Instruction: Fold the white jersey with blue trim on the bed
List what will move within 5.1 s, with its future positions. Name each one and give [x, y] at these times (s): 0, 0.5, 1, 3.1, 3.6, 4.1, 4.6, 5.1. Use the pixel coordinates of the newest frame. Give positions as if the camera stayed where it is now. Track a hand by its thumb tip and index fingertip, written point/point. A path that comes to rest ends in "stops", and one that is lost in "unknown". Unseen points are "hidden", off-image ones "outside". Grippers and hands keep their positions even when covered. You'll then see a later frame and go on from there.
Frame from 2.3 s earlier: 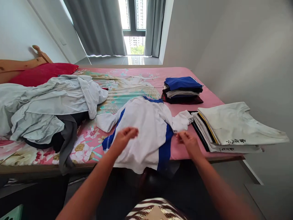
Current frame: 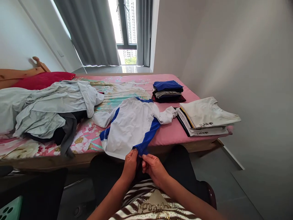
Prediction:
white jersey with blue trim: [132, 125] [129, 123] [126, 120] hidden [147, 61] [129, 111] [132, 121] [134, 123]
right hand: [143, 155]/[144, 161] [141, 156]/[139, 159] [158, 127]/[156, 131] unknown

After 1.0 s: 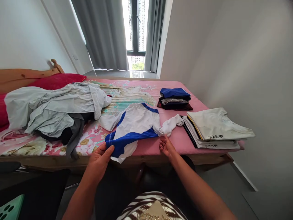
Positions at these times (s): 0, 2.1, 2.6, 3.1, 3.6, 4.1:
white jersey with blue trim: [135, 125] hidden [161, 69] [138, 117] [140, 127] [142, 128]

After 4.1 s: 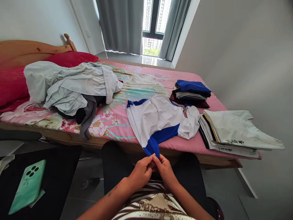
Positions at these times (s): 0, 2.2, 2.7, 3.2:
white jersey with blue trim: [157, 120] [157, 131] [170, 114] [159, 94]
left hand: [150, 167]/[158, 156] [113, 138]/[114, 134] unknown

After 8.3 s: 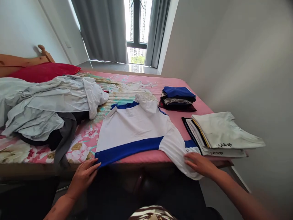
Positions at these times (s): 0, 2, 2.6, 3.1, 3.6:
left hand: [97, 169]/[101, 163] [99, 166]/[101, 160] [99, 166]/[101, 161] [96, 172]/[98, 164] [95, 162]/[94, 163]
right hand: [187, 162]/[184, 158] [180, 128]/[181, 134] [198, 164]/[198, 169] [195, 175]/[195, 180] [181, 128]/[180, 130]

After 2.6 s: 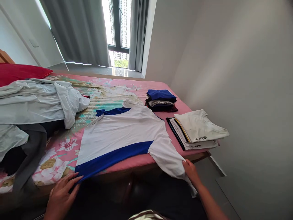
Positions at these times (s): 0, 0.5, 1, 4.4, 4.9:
white jersey with blue trim: [127, 134] [126, 138] [123, 138] [118, 136] [116, 132]
left hand: [79, 185]/[82, 177] [75, 193]/[78, 183] [74, 181]/[73, 182] [93, 117]/[91, 113] [89, 111]/[87, 111]
right hand: [183, 161]/[183, 166] [181, 172]/[182, 177] [166, 129]/[165, 131] [141, 116]/[144, 119] [136, 92]/[137, 93]

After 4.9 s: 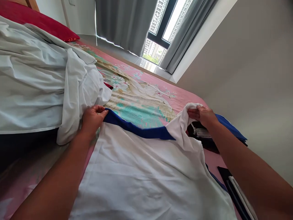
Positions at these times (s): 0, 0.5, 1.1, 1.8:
white jersey with blue trim: [146, 174] [141, 166] [141, 173] [148, 167]
left hand: [110, 111]/[107, 110] [110, 115]/[107, 114] [112, 118]/[110, 112] [113, 117]/[110, 112]
right hand: [195, 106]/[194, 108] [171, 115]/[176, 110] [134, 139]/[133, 127] [199, 144]/[197, 146]

